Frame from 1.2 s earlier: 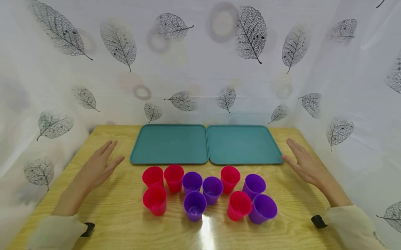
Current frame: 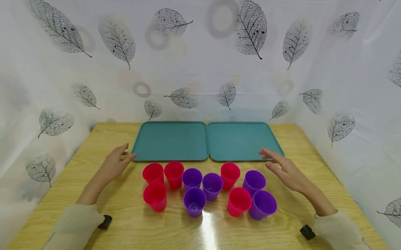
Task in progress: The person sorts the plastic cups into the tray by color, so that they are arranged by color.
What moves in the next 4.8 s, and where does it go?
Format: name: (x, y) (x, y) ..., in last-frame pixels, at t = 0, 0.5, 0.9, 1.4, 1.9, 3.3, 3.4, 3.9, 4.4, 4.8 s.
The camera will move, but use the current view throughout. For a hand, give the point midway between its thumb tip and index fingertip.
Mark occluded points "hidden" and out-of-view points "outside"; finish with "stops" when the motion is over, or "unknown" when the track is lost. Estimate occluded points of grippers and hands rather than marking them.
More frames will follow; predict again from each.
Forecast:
purple plastic cup: (254, 182) (254, 182) (254, 182) (254, 182) (254, 182) (249, 177) (249, 177) (250, 177) (254, 167) (248, 157)
right hand: (264, 156) (259, 168) (259, 174) (260, 176) (258, 178) (252, 174) (252, 175) (252, 176) (257, 164) (251, 154)

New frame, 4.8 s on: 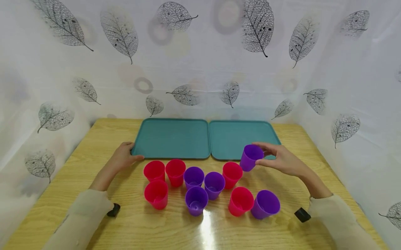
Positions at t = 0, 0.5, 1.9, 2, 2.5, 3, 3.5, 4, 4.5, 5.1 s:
purple plastic cup: (251, 157) (233, 141) (205, 144) stops
right hand: (254, 153) (234, 138) (206, 140) (205, 140) (209, 136) (234, 134) (257, 152) (266, 177) (267, 192) (267, 202)

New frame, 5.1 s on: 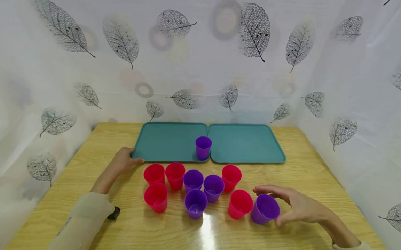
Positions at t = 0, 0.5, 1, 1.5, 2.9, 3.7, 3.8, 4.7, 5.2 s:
purple plastic cup: (265, 209) (265, 209) (264, 204) (265, 187) (246, 145) (218, 125) (216, 123) (203, 120) (201, 122)
right hand: (266, 204) (265, 207) (264, 202) (265, 185) (245, 141) (217, 121) (215, 120) (202, 117) (200, 118)

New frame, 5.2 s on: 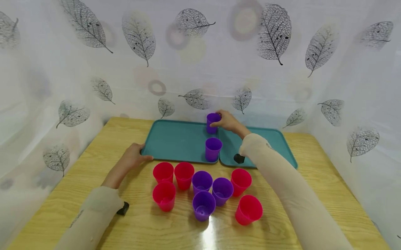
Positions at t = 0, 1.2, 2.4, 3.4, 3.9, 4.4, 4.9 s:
right hand: (212, 119) (235, 121) (233, 171) (227, 187) (227, 189) stops

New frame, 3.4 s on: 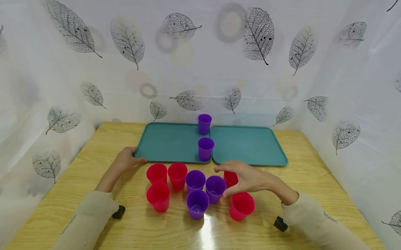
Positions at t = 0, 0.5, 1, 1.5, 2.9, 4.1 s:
purple plastic cup: (216, 189) (216, 189) (216, 189) (215, 189) (227, 142) (208, 127)
right hand: (218, 184) (219, 186) (218, 187) (217, 187) (231, 138) (208, 123)

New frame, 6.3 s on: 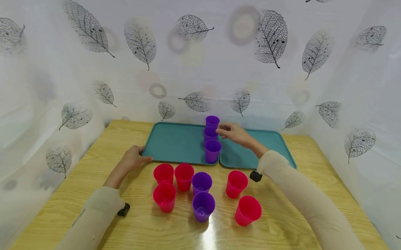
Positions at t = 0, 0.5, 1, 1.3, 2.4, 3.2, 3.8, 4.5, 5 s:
purple plastic cup: (202, 183) (202, 183) (202, 183) (202, 183) (202, 183) (202, 183) (202, 183) (209, 154) (205, 120)
right hand: (217, 128) (233, 125) (234, 144) (227, 161) (207, 176) (204, 181) (203, 183) (211, 151) (206, 115)

